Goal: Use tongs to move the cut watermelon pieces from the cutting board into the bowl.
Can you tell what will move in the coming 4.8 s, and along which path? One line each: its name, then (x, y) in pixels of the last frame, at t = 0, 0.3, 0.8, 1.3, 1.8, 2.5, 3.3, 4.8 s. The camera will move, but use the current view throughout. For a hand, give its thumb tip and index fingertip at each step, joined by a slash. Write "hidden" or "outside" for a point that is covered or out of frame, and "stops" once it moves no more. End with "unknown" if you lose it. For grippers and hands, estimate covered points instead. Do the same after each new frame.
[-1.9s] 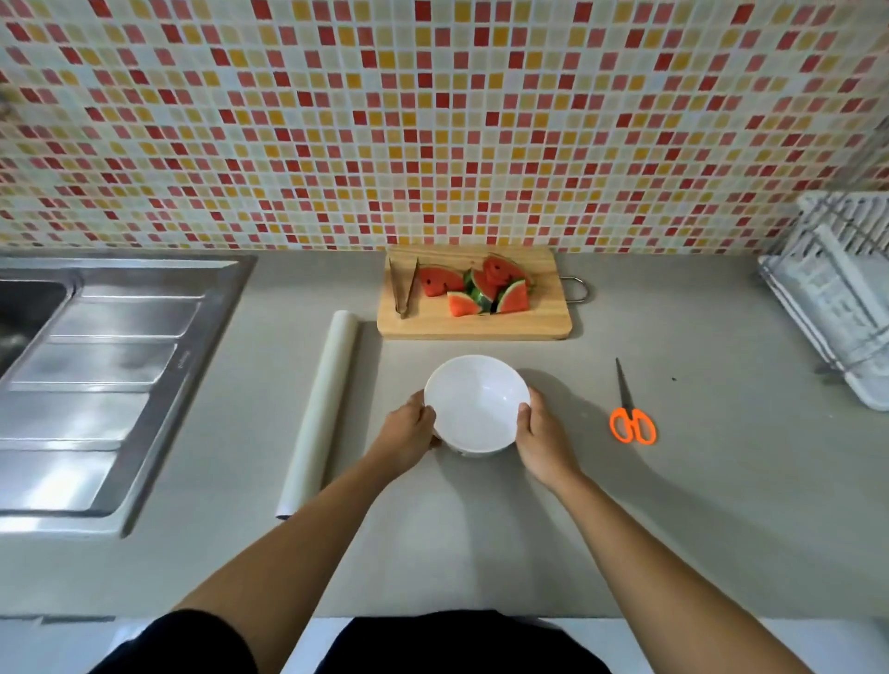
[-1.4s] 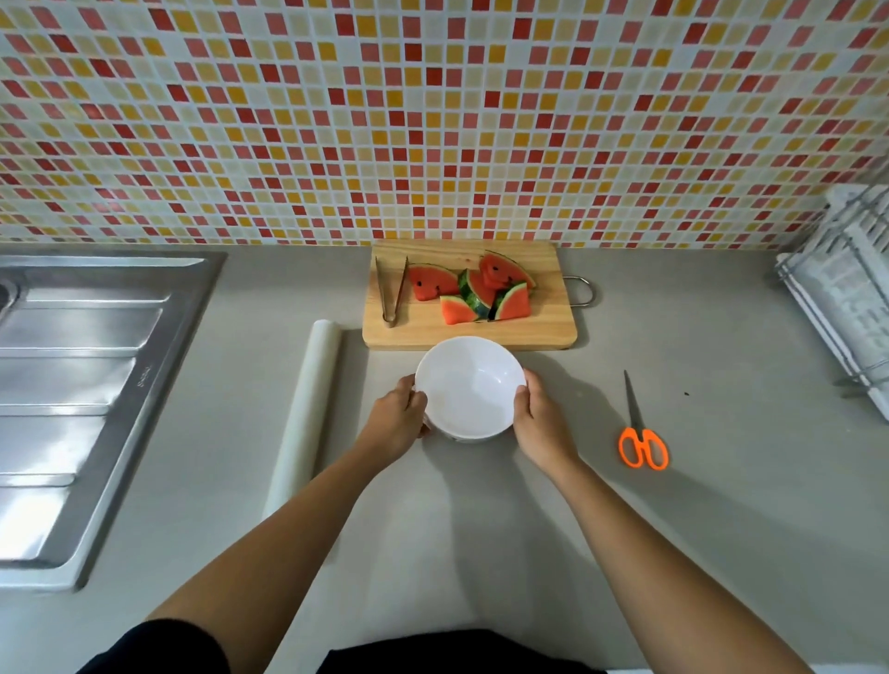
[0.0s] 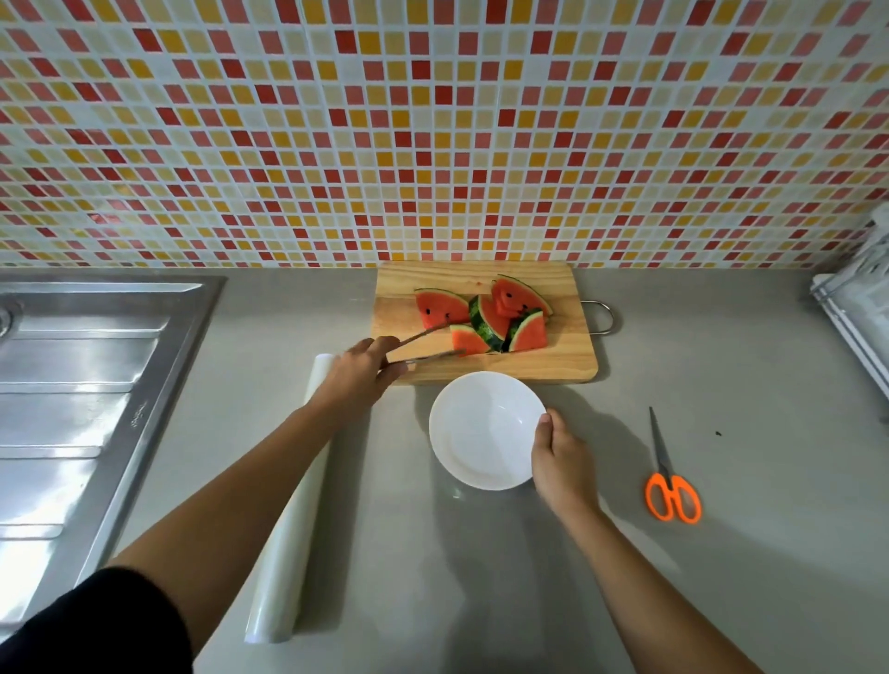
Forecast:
metal tongs: (415, 349) (430, 350) (452, 340) (452, 323) (442, 325) (444, 433) (414, 421) (435, 434)
watermelon wedge with dark rind: (489, 318) (489, 318) (489, 318) (486, 308) (485, 312) (491, 419) (482, 435) (486, 437)
left hand: (401, 361)/(392, 341) (408, 372)/(405, 347) (440, 350)/(441, 329) (419, 338)/(433, 315) (401, 337)/(421, 319) (394, 423)/(417, 411) (403, 421)/(394, 399) (431, 434)/(429, 409)

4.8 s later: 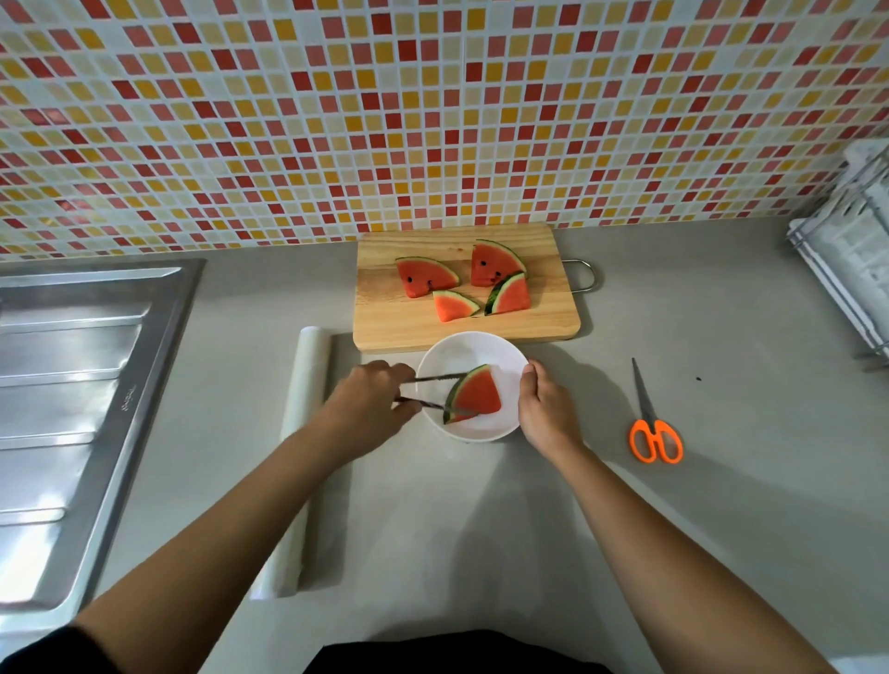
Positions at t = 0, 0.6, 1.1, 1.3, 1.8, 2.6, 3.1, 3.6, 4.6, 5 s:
metal tongs: (421, 392) (425, 390) (451, 285) (467, 287) (468, 288) (443, 392) (439, 395) (430, 251) (355, 283) (377, 282)
triangular watermelon wedge: (510, 295) (510, 295) (510, 295) (510, 295) (514, 288) (483, 417) stops
left hand: (417, 394)/(415, 370) (398, 415)/(406, 397) (436, 287)/(435, 297) (448, 284)/(454, 284) (449, 290)/(452, 291) (433, 378)/(426, 381) (428, 376)/(425, 371) (416, 255)/(416, 263) (342, 290)/(343, 274) (362, 291)/(365, 274)

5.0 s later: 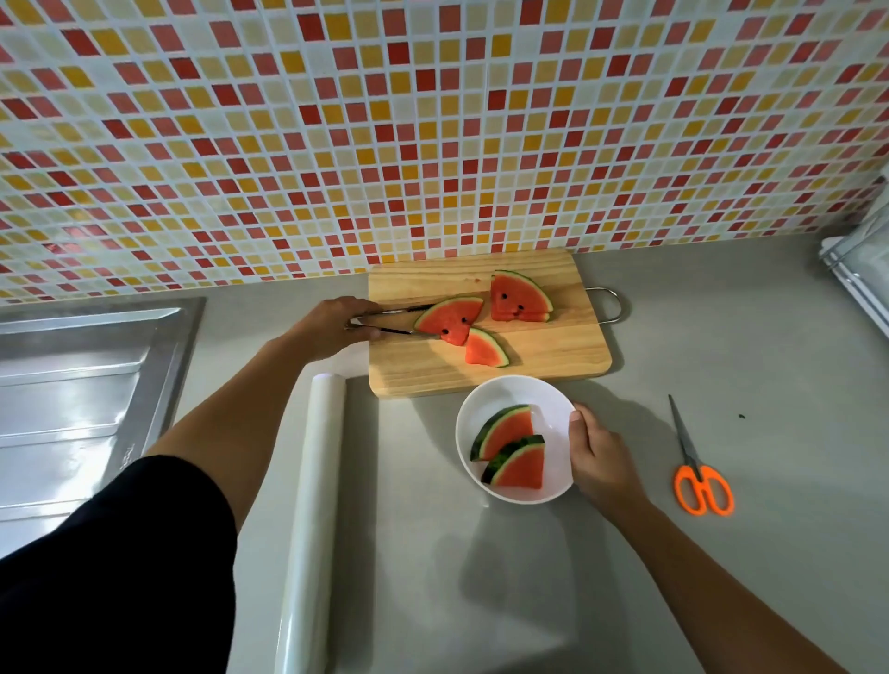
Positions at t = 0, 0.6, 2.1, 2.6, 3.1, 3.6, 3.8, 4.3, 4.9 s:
metal tongs: (392, 320) (395, 318) (405, 321) (399, 333) (434, 361) (429, 348) (426, 347) (462, 452) (448, 434)
wide seeded watermelon slice: (450, 318) (452, 318) (458, 310) (463, 327) (464, 327) (462, 327) (463, 323) (517, 430) (521, 423)
left hand: (377, 331)/(378, 311) (382, 329)/(381, 309) (391, 328)/(390, 320) (385, 349)/(386, 320) (406, 384)/(405, 364) (407, 365)/(403, 352) (403, 366)/(399, 349) (427, 466)/(436, 445) (422, 460)/(426, 427)

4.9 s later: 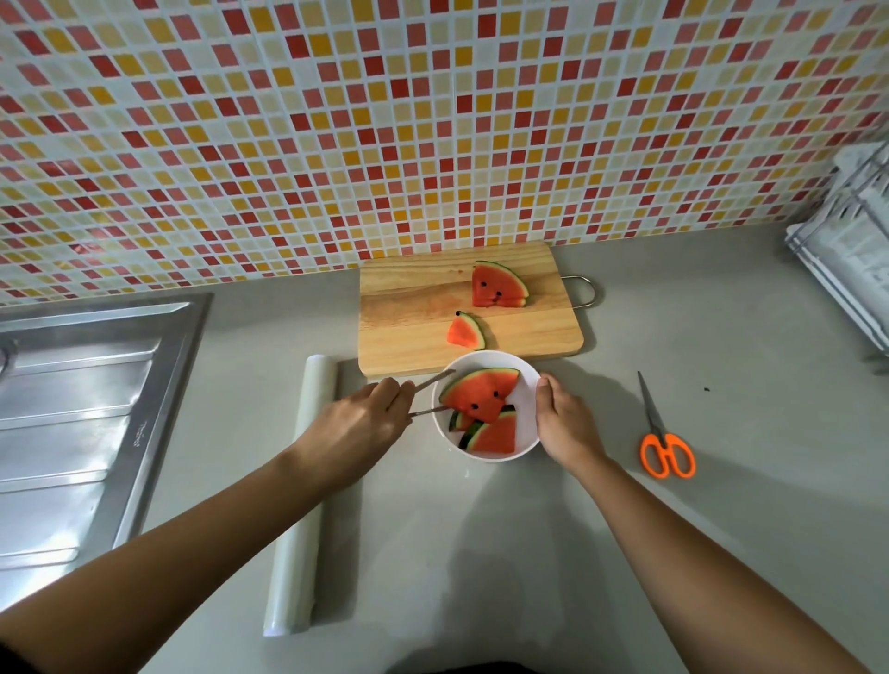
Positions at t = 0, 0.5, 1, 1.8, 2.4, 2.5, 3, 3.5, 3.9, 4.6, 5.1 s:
white bowl: (488, 406) (500, 408) (503, 410) (502, 410) (501, 409) (502, 409) (504, 408) (504, 407) (506, 407) (501, 404) (499, 406)
metal tongs: (421, 397) (411, 328) (427, 316) (458, 308) (447, 287) (435, 280) (519, 379) (514, 384) (494, 406) (435, 307) (463, 327)
small watermelon piece: (465, 332) (465, 332) (465, 332) (466, 332) (462, 315) (458, 307) (533, 400) (532, 421) stops
left hand: (398, 421)/(401, 390) (404, 338)/(392, 330) (416, 322)/(418, 309) (447, 294)/(467, 284) (426, 277)/(438, 268) (415, 274)/(426, 264) (501, 356)/(521, 351) (486, 372)/(511, 350) (476, 409)/(481, 381) (429, 317)/(419, 307) (453, 332)/(450, 329)
right hand: (541, 378)/(528, 384) (554, 379)/(547, 397) (555, 380)/(545, 396) (556, 381)/(544, 394) (557, 381)/(542, 397) (557, 380)/(541, 395) (576, 372)/(537, 382) (550, 379)/(526, 391) (559, 377)/(534, 391) (553, 374)/(540, 388) (552, 375)/(543, 394)

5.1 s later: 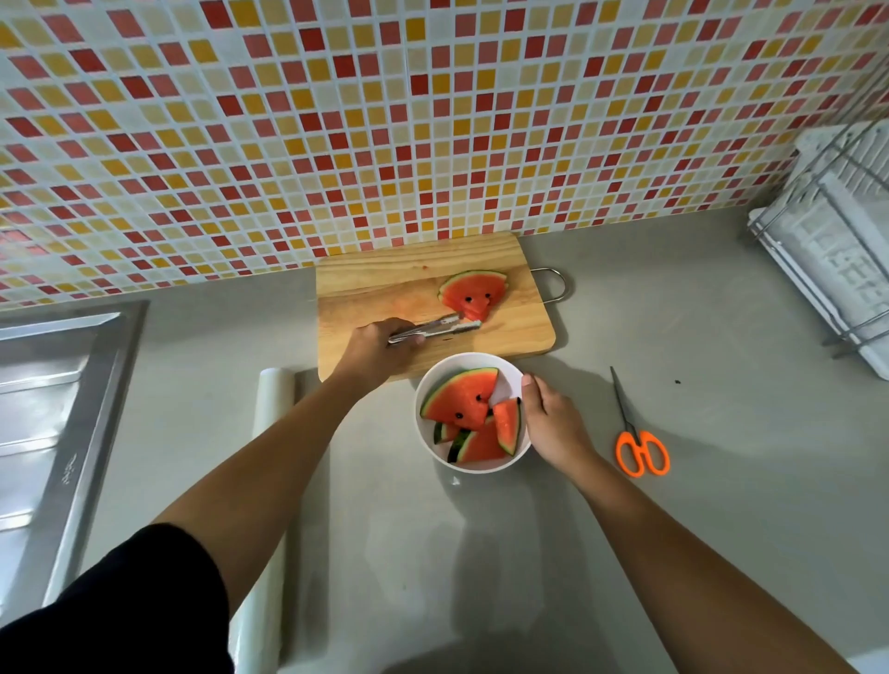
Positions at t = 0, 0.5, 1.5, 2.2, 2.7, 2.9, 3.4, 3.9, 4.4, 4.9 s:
metal tongs: (431, 329) (398, 302) (435, 327) (443, 318) (442, 317) (439, 315) (406, 309) (402, 401) (403, 427) (399, 434)
thick seeded watermelon slice: (474, 293) (475, 297) (481, 303) (483, 299) (483, 295) (480, 291) (455, 280) (470, 383) (462, 404) (460, 408)
left hand: (419, 336)/(416, 332) (389, 314)/(389, 295) (429, 345)/(417, 321) (432, 329)/(426, 311) (433, 324)/(431, 312) (430, 323)/(429, 319) (396, 316)/(401, 316) (388, 416)/(394, 394) (398, 441)/(397, 398) (393, 436)/(383, 406)

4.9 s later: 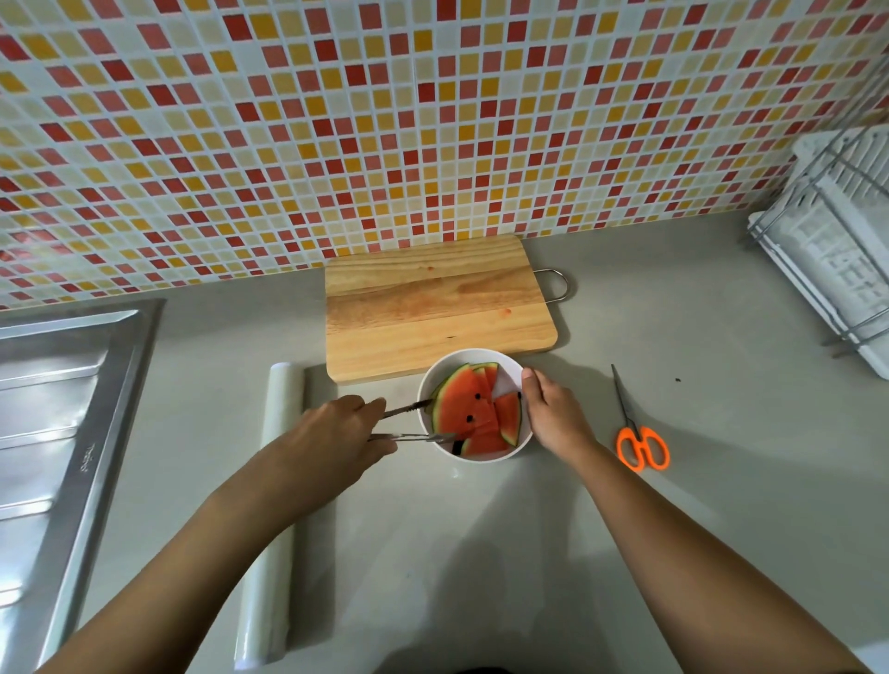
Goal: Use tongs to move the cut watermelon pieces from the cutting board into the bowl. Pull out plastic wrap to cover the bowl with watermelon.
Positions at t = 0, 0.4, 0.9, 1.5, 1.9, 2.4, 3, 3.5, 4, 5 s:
white bowl: (475, 406) (475, 406) (476, 406) (475, 406) (475, 405) (474, 405) (474, 406) (473, 406) (461, 418) (449, 467)
metal tongs: (404, 424) (400, 428) (393, 418) (404, 434) (402, 437) (390, 410) (364, 304) (364, 295) (365, 308) (365, 308)
left hand: (398, 424)/(389, 397) (392, 430)/(390, 408) (383, 421)/(383, 409) (391, 450)/(387, 416) (392, 465)/(387, 422) (372, 432)/(366, 399) (359, 317)/(353, 321) (376, 308)/(349, 311) (391, 397)/(405, 426) (256, 476)/(273, 492)
right hand: (525, 370)/(515, 390) (526, 369)/(517, 393) (526, 369)/(516, 392) (526, 370)/(517, 392) (525, 369)/(518, 394) (525, 369)/(521, 397) (522, 369)/(514, 393) (523, 370)/(509, 387) (513, 384)/(501, 405) (456, 409)/(448, 385)

